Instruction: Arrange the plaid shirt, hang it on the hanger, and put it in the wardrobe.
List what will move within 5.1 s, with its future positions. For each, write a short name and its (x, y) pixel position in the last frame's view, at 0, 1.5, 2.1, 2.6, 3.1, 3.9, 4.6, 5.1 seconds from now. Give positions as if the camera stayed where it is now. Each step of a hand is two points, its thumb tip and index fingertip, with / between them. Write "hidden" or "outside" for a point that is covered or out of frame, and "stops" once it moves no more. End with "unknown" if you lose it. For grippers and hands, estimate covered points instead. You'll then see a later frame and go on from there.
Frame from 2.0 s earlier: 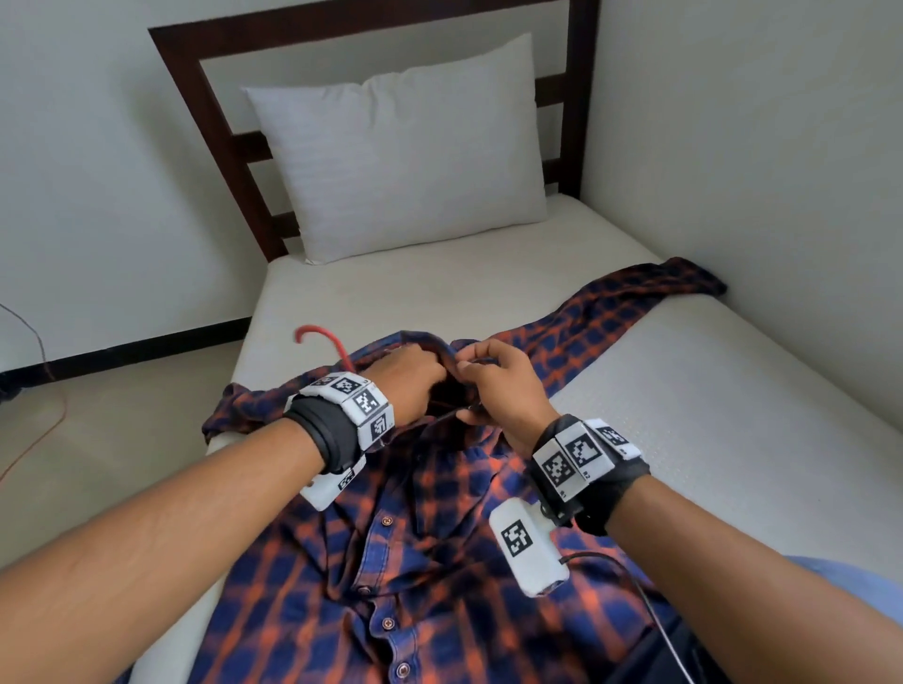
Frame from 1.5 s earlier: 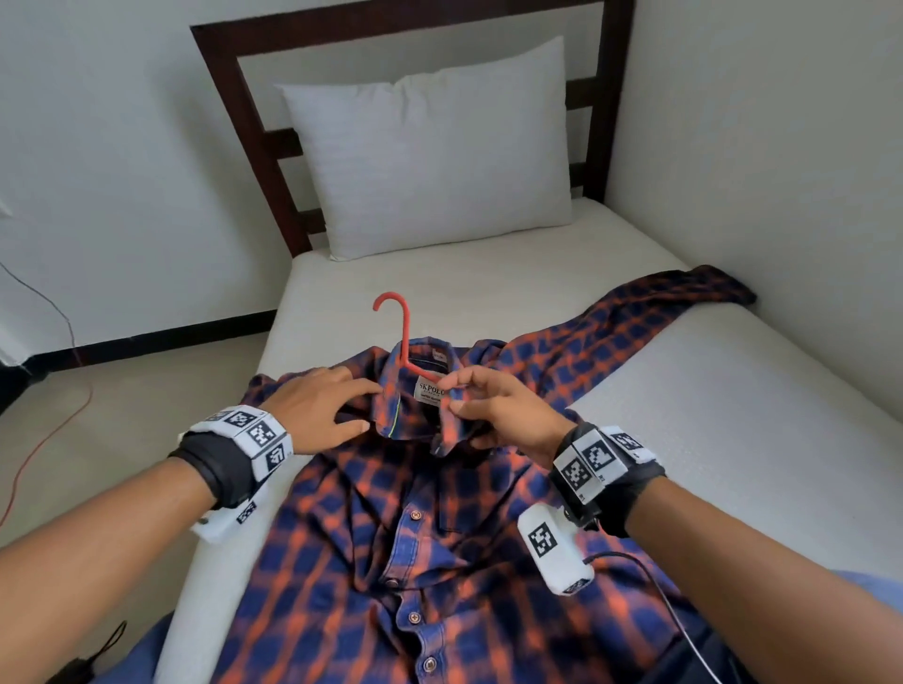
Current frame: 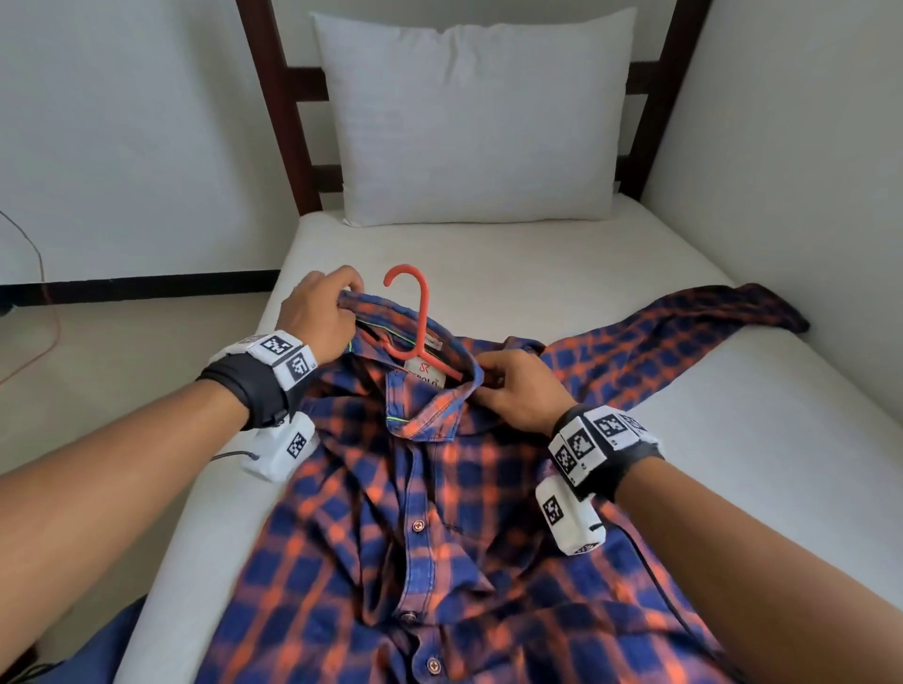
blue and orange plaid shirt: (444, 543) (469, 503) (470, 415) (515, 384) (430, 255) (431, 367) (440, 331) (490, 304)
red plastic hanger: (420, 346) (467, 215) outside outside outside outside outside outside
left hand: (338, 314)/(364, 300) (339, 284)/(338, 266) (194, 8)/(229, 70) (223, 119)/(199, 207) outside outside/(136, 44) outside outside
right hand: (464, 391)/(462, 388) (553, 252)/(532, 243) (603, 42)/(590, 52) outside outside outside outside outside

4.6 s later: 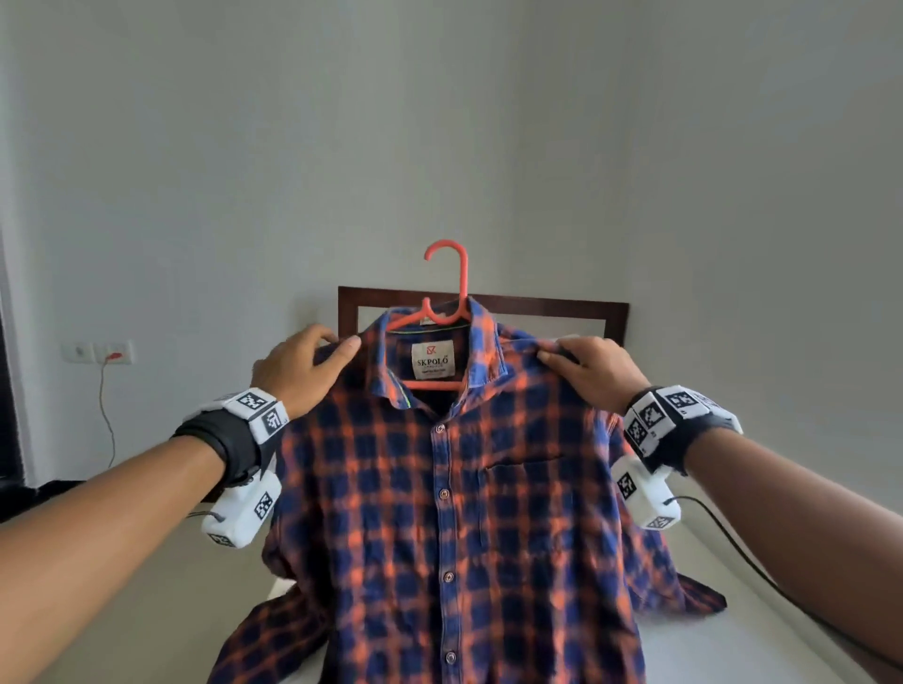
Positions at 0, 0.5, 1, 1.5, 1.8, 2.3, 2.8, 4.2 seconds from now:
blue and orange plaid shirt: (459, 536) (486, 526) (440, 530) (385, 527) (312, 494) (125, 351) (28, 183) outside
red plastic hanger: (446, 316) (522, 285) (454, 334) (376, 396) (338, 393) (167, 252) (42, 57) outside
left hand: (359, 343)/(336, 353) (329, 347)/(331, 380) (304, 380)/(324, 394) (292, 426)/(302, 428) (254, 431)/(263, 445) (42, 290)/(49, 310) outside outside
right hand: (538, 356)/(547, 372) (615, 331)/(619, 349) (539, 374)/(540, 379) (437, 421)/(448, 431) (404, 417)/(411, 424) (250, 289)/(252, 298) (136, 108)/(151, 136) outside

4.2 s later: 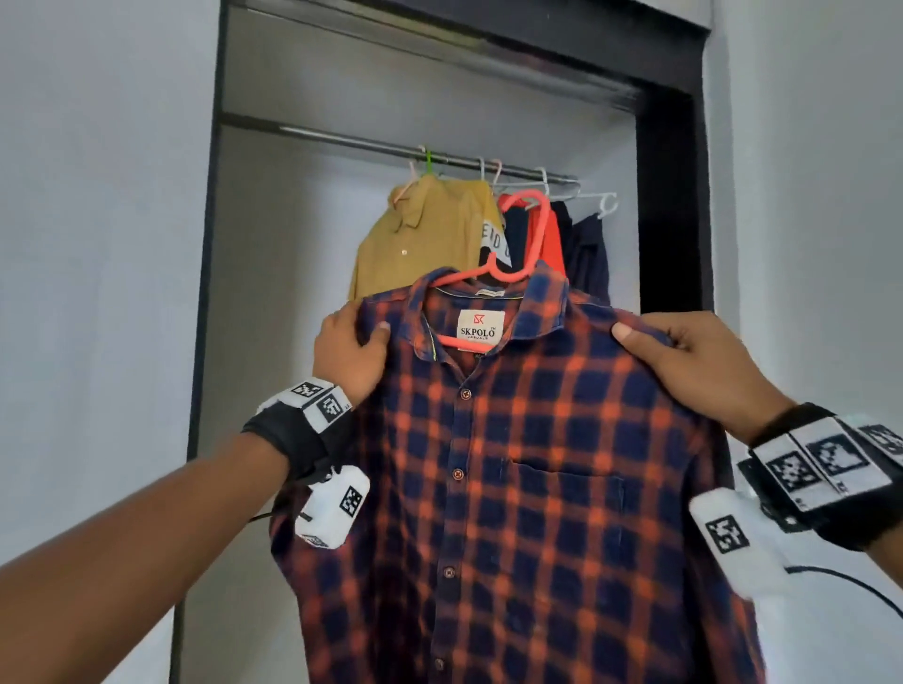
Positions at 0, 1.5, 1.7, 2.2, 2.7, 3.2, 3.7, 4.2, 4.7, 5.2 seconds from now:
blue and orange plaid shirt: (501, 515) (421, 318) (430, 321) (427, 338) (407, 348) (399, 366) stops
red plastic hanger: (508, 274) (392, 175) (393, 177) (396, 175) (396, 175) hidden hidden hidden hidden hidden
pale wood sliding wardrobe door: (99, 324) (99, 324) (99, 324) (99, 324) (99, 324) (99, 324) outside outside (118, 590) (240, 559)
left hand: (386, 328)/(366, 310) (397, 263)/(382, 243) (403, 266)/(390, 248) (420, 311)/(404, 297) (421, 432)/(412, 404) (242, 542)/(257, 467) (70, 616)/(104, 481) (95, 620)/(136, 483) (233, 599)/(259, 482) (365, 578)/(385, 478)
right hand: (624, 331)/(611, 353) (416, 177)/(431, 178) (421, 175)/(435, 171) (457, 244)/(467, 217) (483, 390)/(502, 385) (328, 533)/(338, 532) (129, 563)/(159, 545) (167, 558)/(190, 550) (291, 545)/(305, 533) (408, 528)/(419, 515)

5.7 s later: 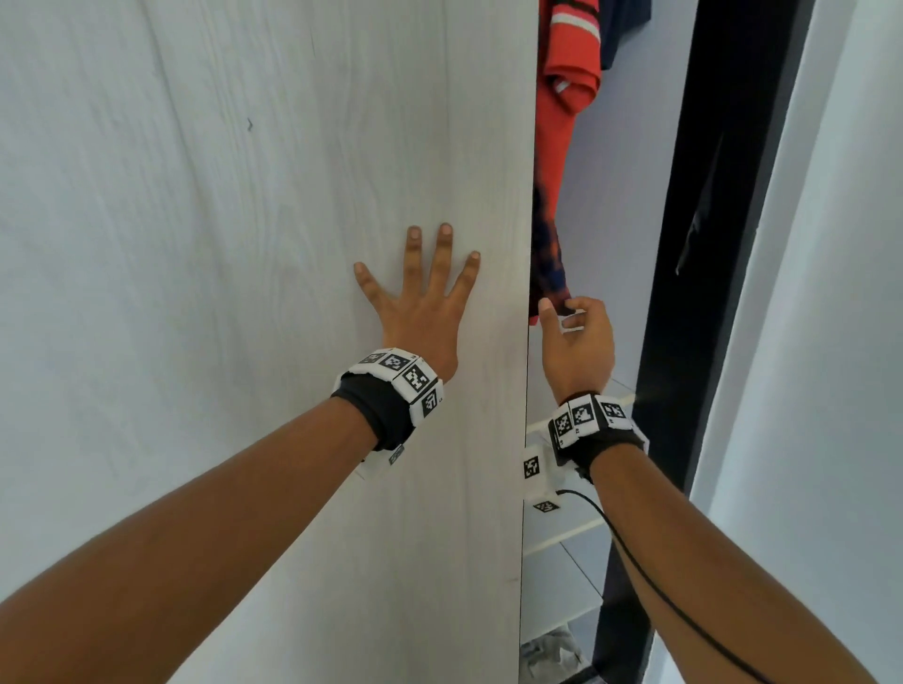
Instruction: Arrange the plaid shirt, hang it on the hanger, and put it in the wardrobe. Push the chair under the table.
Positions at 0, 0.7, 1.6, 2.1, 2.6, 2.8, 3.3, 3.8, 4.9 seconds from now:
pale wood sliding wardrobe door: (317, 310) (382, 303) (441, 343) (449, 358) (448, 371) (444, 378) (506, 429) outside outside
left hand: (429, 333)/(472, 250) (497, 322)/(541, 249) (503, 375)/(534, 301) (491, 397)/(540, 317) (504, 398)/(551, 321) (497, 396)/(550, 323) (587, 454)/(597, 392) outside unknown
right hand: (542, 303)/(555, 304) (586, 301)/(585, 302) (465, 400)/(540, 388) (509, 388)/(578, 382) (517, 389)/(586, 382) (524, 390)/(591, 379) (637, 479)/(644, 469) outside unknown

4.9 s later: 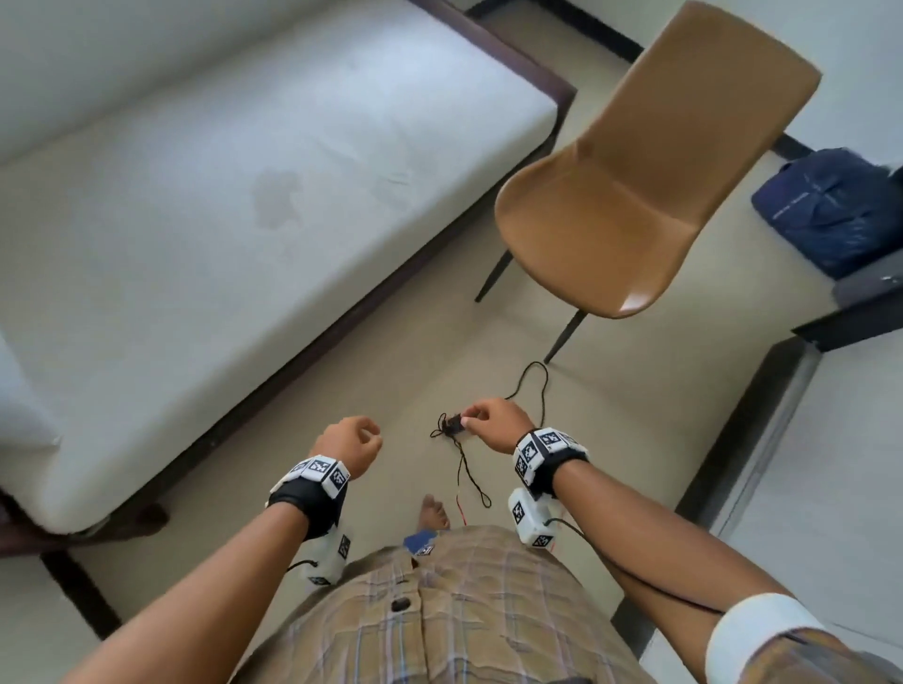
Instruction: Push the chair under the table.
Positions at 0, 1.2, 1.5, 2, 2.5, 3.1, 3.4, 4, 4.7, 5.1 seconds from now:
tan chair: (642, 190) (642, 190) (642, 190) (642, 190) (642, 190) (627, 174) (626, 176) (685, 149) (756, 87) (744, 46)
left hand: (371, 445)/(374, 444) (636, 191)/(638, 195) (684, 178)/(688, 181) (751, 146)/(743, 142) (784, 48)/(726, 60) (816, 61)/(749, 75) (794, 82)/(749, 74) (865, 70)/(826, 63) outside (875, 1)/outside
right hand: (456, 425)/(456, 426) (697, 219)/(691, 222) (757, 205)/(749, 206) (830, 174)/(822, 177) (808, 70)/(782, 50) (743, 48)/(729, 69) (744, 45)/(733, 69) (816, 38)/(798, 59) outside/(879, 31) (879, 2)/(858, 6)

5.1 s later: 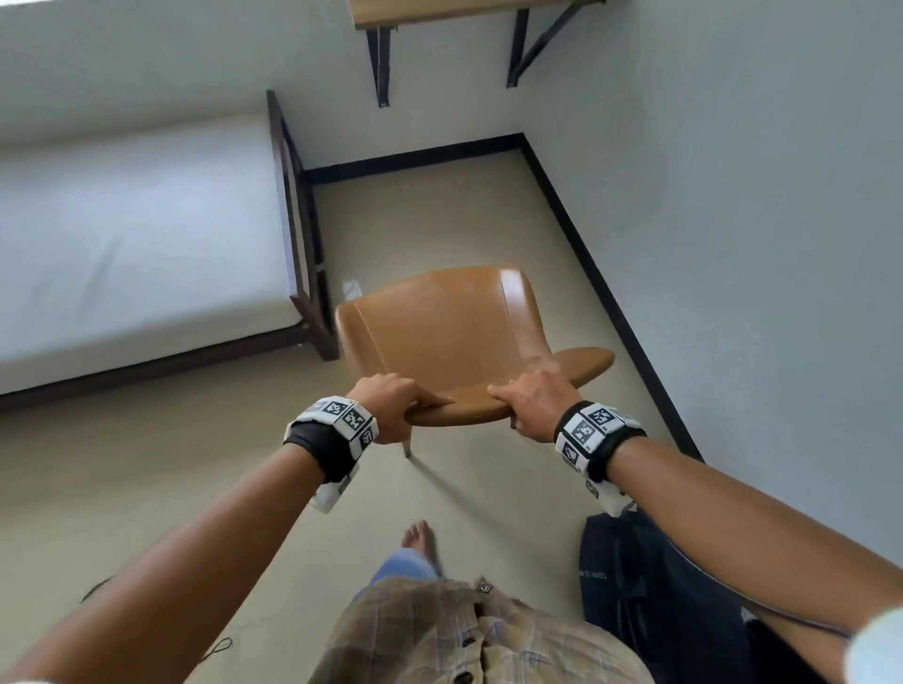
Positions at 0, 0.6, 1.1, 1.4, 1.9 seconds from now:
tan chair: (459, 346) (469, 216) (485, 139) (490, 110) (490, 90)
left hand: (402, 423)/(456, 406) (428, 229)/(457, 215) (456, 128)/(478, 119) (473, 94)/(484, 84) (478, 41)/(483, 38)
right hand: (515, 412)/(497, 398) (509, 237)/(495, 222) (524, 135)/(510, 124) (528, 99)/(516, 88) (522, 58)/(510, 51)

